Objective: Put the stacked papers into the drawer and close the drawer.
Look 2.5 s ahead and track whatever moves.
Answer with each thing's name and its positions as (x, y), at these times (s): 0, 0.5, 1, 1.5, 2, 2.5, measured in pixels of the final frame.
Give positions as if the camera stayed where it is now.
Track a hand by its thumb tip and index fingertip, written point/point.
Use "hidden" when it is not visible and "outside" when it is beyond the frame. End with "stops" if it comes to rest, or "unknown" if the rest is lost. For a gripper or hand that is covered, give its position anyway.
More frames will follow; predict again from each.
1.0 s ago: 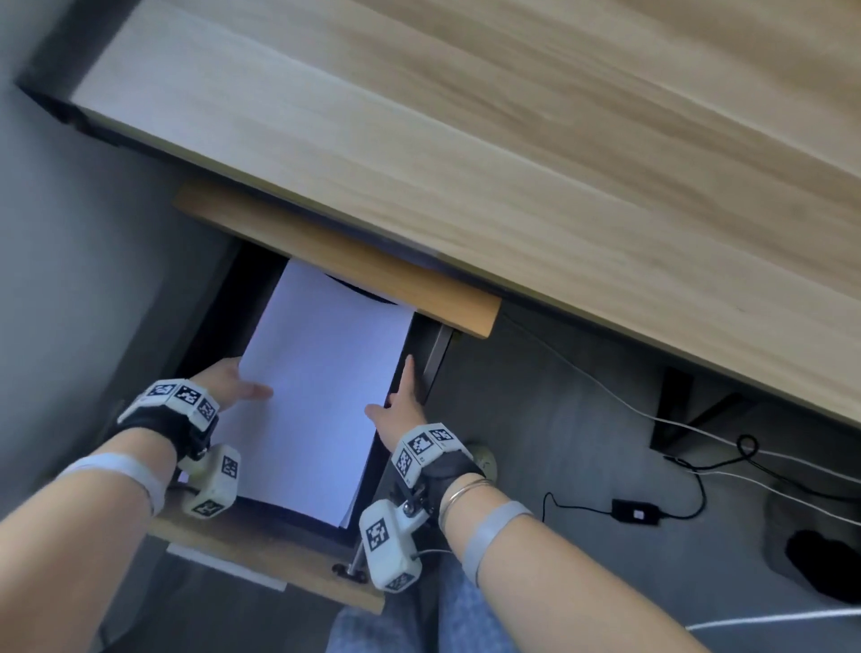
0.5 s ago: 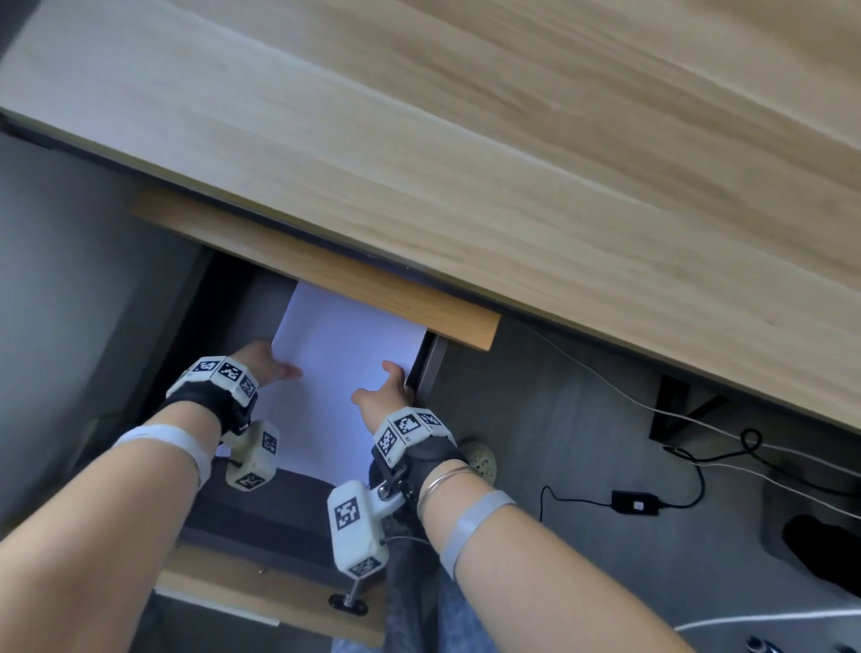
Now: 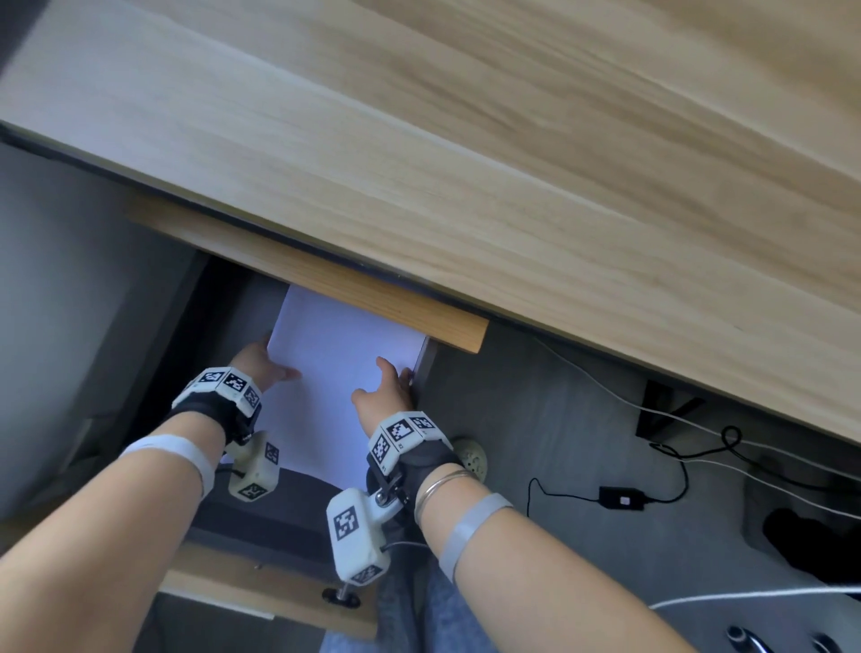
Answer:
stack of white papers: (332, 381) (335, 378) (317, 398) (317, 398) (317, 398) hidden
dark drawer with wooden front: (285, 442) (285, 442) (285, 442) (268, 442) (294, 379) (318, 325)
left hand: (297, 376)/(281, 347) (276, 368)/(252, 338) (153, 497)/(145, 470) (186, 585)/(196, 569) (218, 467)/(210, 492) (303, 403)/(318, 378)
right hand: (365, 391)/(378, 354) (371, 394)/(368, 369) (362, 421)/(336, 412) (339, 454)/(317, 451) (409, 415)/(392, 406) (481, 397)/(459, 387)

